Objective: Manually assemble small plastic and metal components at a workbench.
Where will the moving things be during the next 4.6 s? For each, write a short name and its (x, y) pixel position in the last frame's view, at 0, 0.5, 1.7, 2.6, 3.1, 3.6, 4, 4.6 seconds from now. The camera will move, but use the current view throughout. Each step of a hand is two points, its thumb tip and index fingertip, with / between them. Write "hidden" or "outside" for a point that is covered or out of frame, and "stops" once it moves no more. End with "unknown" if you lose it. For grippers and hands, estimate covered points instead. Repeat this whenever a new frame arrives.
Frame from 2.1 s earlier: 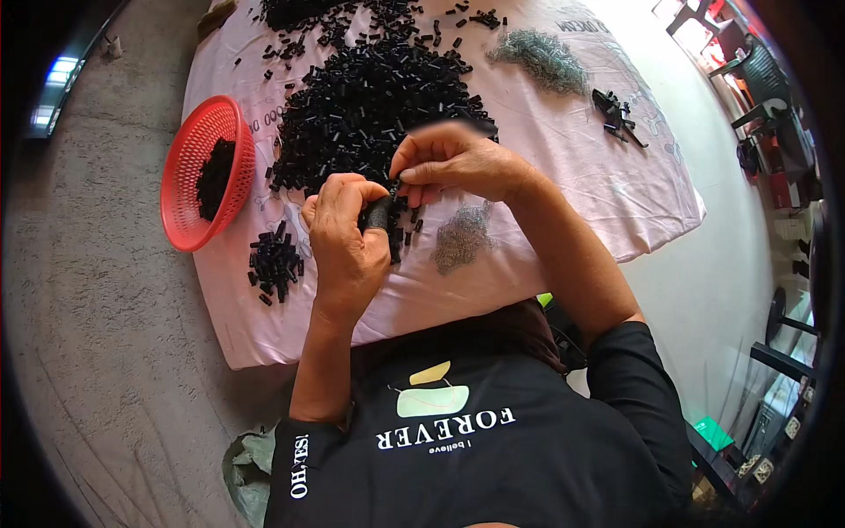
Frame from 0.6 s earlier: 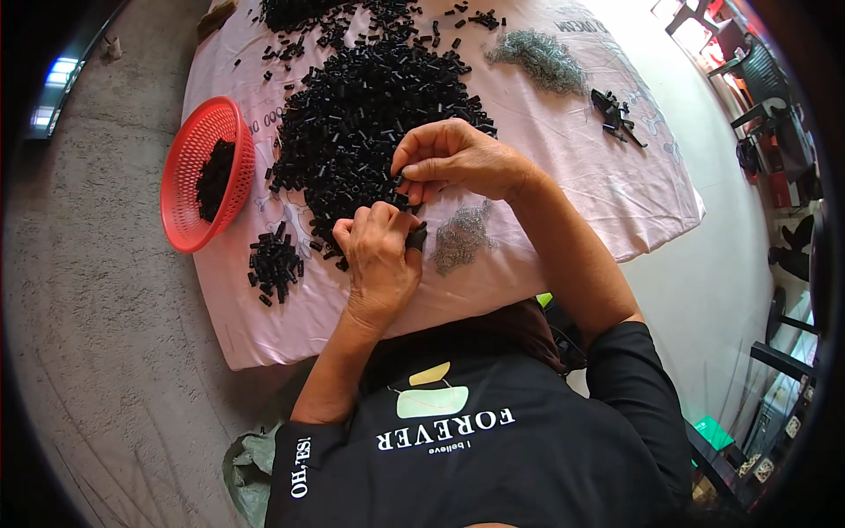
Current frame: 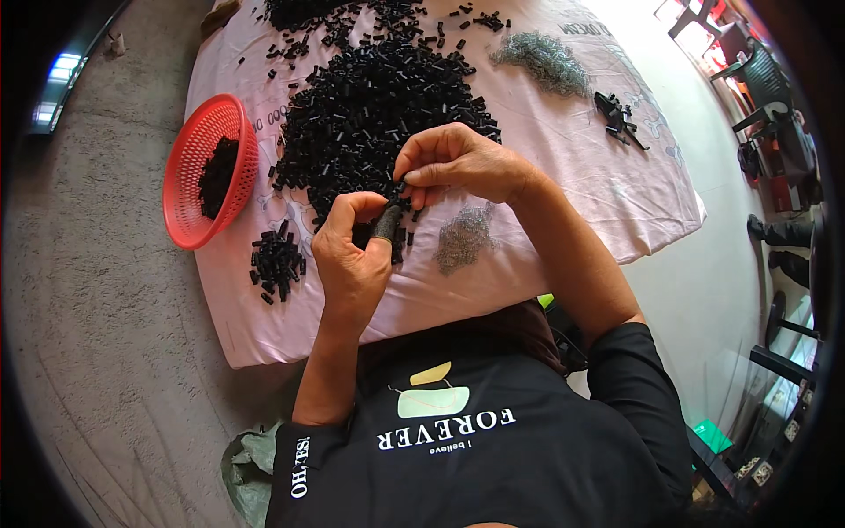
small black plastic link assembly: (401, 190) (400, 195) (395, 206) (396, 209) (400, 214) (401, 215) (329, 207) (256, 251)
left hand: (375, 231)/(378, 203) (377, 228)/(387, 206) (372, 230)/(379, 208) (390, 225)/(396, 188) (395, 230)/(399, 196) (395, 234)/(397, 202) (336, 216)/(324, 196) (260, 261)/(254, 237)
right hand: (407, 177)/(397, 179) (406, 181)/(395, 184) (400, 194)/(389, 196) (401, 195)/(387, 182) (410, 206)/(393, 190) (411, 209)/(394, 195) (404, 179)/(391, 174) (406, 155)/(398, 157)

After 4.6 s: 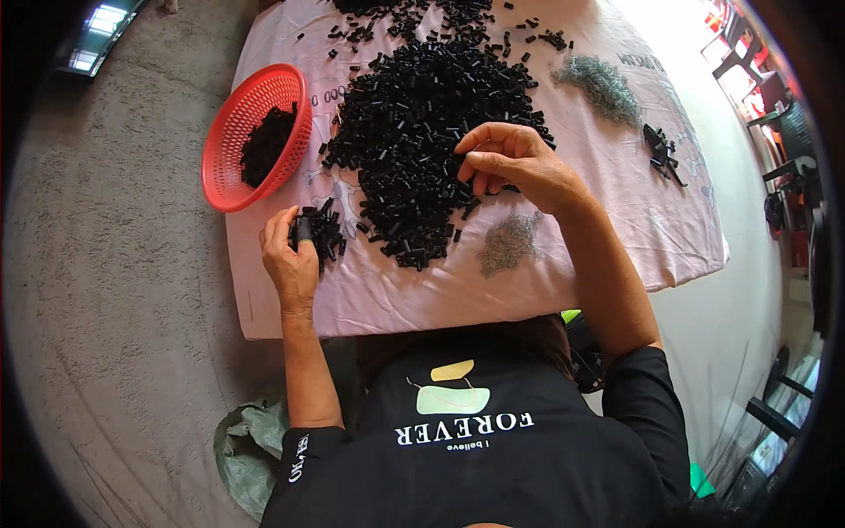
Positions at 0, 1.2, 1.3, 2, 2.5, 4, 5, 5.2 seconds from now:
small black plastic link assembly: hidden hidden hidden hidden hidden (468, 136) (461, 154) (467, 151)
left hand: (298, 236)/(296, 211) (346, 245)/(358, 223) (346, 245)/(359, 223) (344, 237)/(349, 213) (399, 220)/(397, 194) (462, 237)/(488, 222) (411, 210)/(428, 179) (425, 225)/(438, 202)
right hand: (470, 154)/(460, 155) (467, 159)/(458, 157) (467, 159)/(458, 157) (466, 163)/(457, 161) (454, 187)/(444, 182) (478, 133)/(465, 132) (470, 149)/(455, 150) (473, 144)/(460, 147)

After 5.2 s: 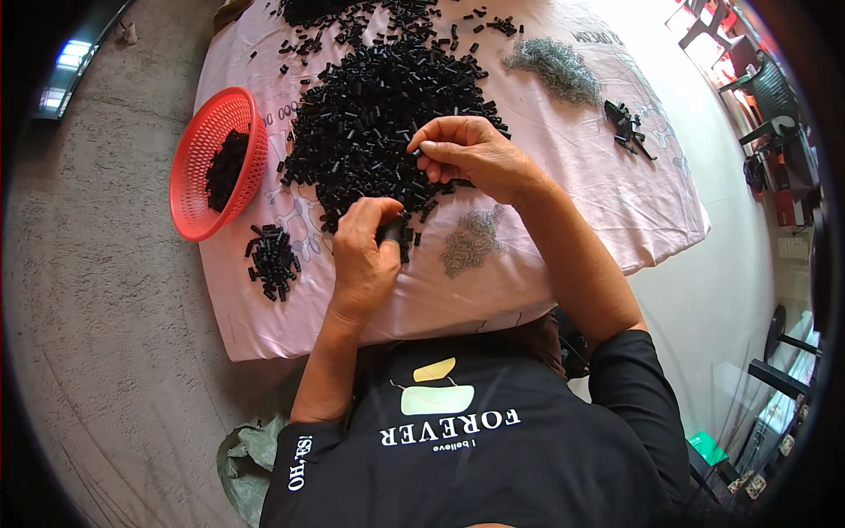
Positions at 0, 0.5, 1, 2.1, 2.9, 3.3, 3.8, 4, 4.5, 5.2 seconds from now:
small black plastic link assembly: (417, 153) (415, 155) (411, 162) (404, 177) (409, 178) (407, 167) (403, 190) (403, 203) (409, 179) (404, 179)
left hand: (385, 232)/(395, 208) (408, 239)/(417, 221) (405, 229)/(413, 211) (381, 202)/(399, 173) (401, 237)/(414, 221) (392, 230)/(402, 215) (373, 220)/(389, 185) (377, 224)/(396, 190) (370, 221)/(377, 193) (380, 213)/(388, 187)
right hand: (423, 145)/(410, 149) (421, 146)/(408, 150) (416, 156)/(405, 156) (407, 182)/(403, 186) (414, 160)/(411, 160) (412, 168)/(413, 164) (415, 200)/(415, 192) (417, 207)/(418, 194) (416, 169)/(403, 172) (411, 166)/(407, 167)

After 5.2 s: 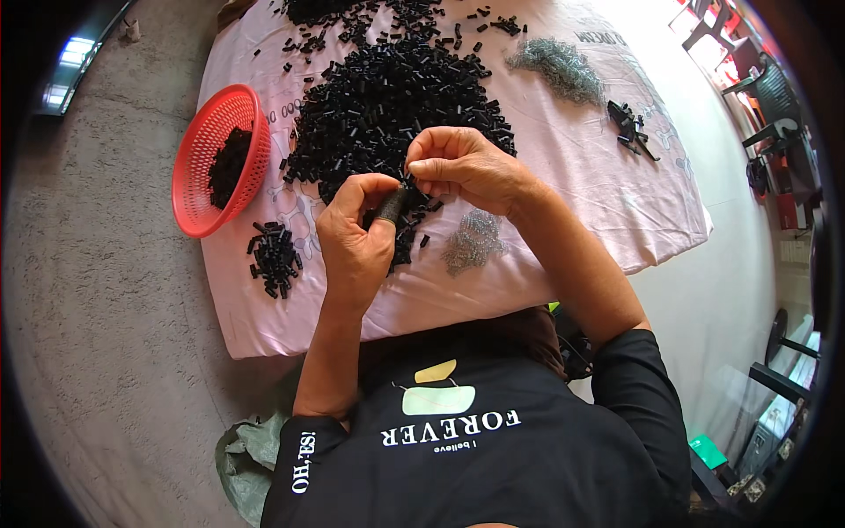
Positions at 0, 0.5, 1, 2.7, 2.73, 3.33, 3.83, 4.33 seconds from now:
small black plastic link assembly: (407, 177) (407, 188) (411, 169) (402, 195) (401, 196) (398, 201) (400, 205) (398, 219)
left hand: (382, 211)/(391, 185) (392, 210)/(394, 194) (415, 249)/(429, 228) (388, 222)/(388, 202) (387, 223)/(387, 203) (389, 229)/(386, 212) (393, 231)/(389, 191) (388, 243)/(398, 202)
right hand: (413, 165)/(409, 165) (413, 180)/(406, 179) (419, 160)/(408, 161) (410, 185)/(396, 185) (410, 185)/(396, 185) (405, 196)/(389, 193) (406, 201)/(392, 186) (403, 211)/(396, 201)

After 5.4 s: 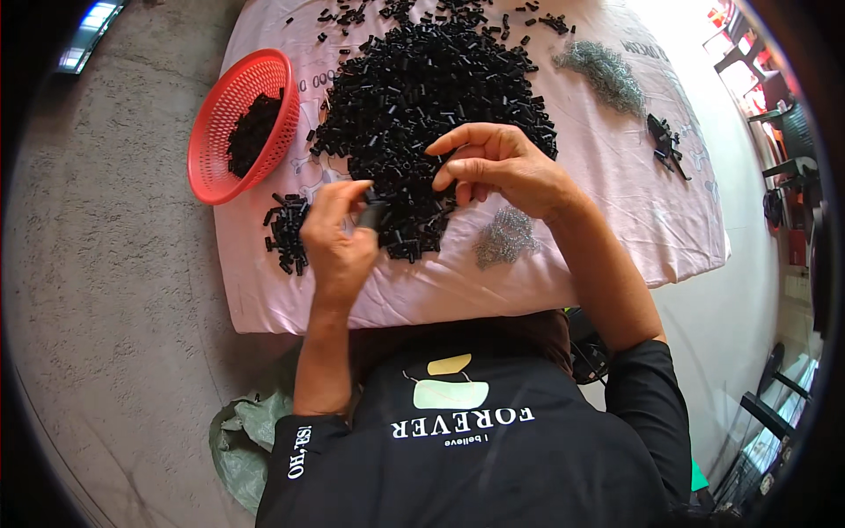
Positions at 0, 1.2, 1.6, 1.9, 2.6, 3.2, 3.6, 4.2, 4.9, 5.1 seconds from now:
left hand: (362, 213)/(367, 183) (450, 205)/(459, 192) (410, 205)/(428, 182) (422, 204)/(445, 178) (476, 178)/(496, 154) (451, 153)/(459, 132) (446, 158)/(447, 139) (455, 228)/(474, 218) (446, 222)/(460, 208) (422, 217)/(440, 193)
right hand: (451, 165)/(434, 154) (484, 105)/(477, 108) (488, 102)/(480, 105) (509, 90)/(496, 92) (553, 72)/(539, 67) (485, 111)/(470, 114) (462, 138)/(453, 136) (480, 115)/(467, 111) (465, 131)/(456, 133) (464, 139)/(455, 144)

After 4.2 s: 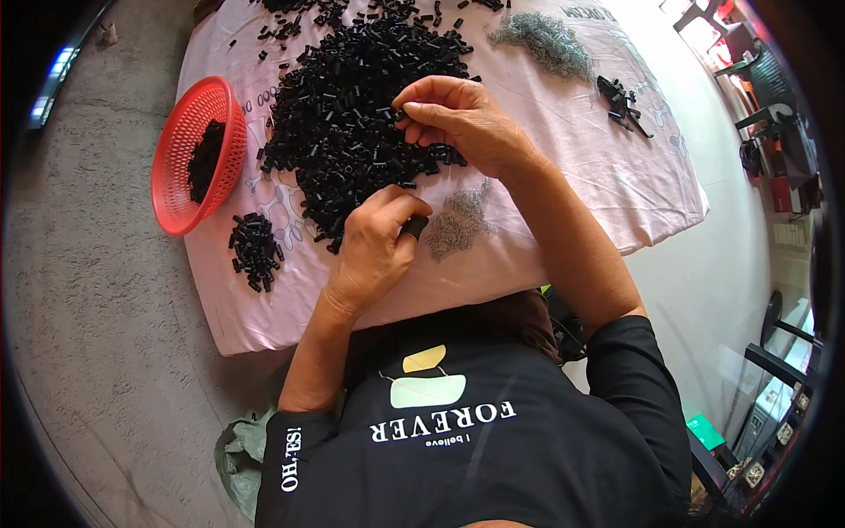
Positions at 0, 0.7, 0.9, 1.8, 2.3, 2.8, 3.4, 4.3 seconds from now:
small black plastic link assembly: (400, 115) (395, 134) (394, 144) (395, 138) (393, 146) (386, 163) (385, 171) (389, 162)
left hand: (404, 225)/(421, 211) (394, 220)/(405, 203) (368, 219)/(380, 193) (386, 212)/(398, 196) (391, 206)/(399, 190) (357, 201)/(367, 174) (356, 202)/(364, 176) (383, 219)/(384, 203)
right hand: (408, 106)/(396, 105) (396, 125)/(390, 130) (396, 134)/(390, 140) (397, 129)/(390, 135) (395, 136)/(389, 142) (393, 148)/(386, 156) (393, 160)/(385, 167) (393, 154)/(386, 158)

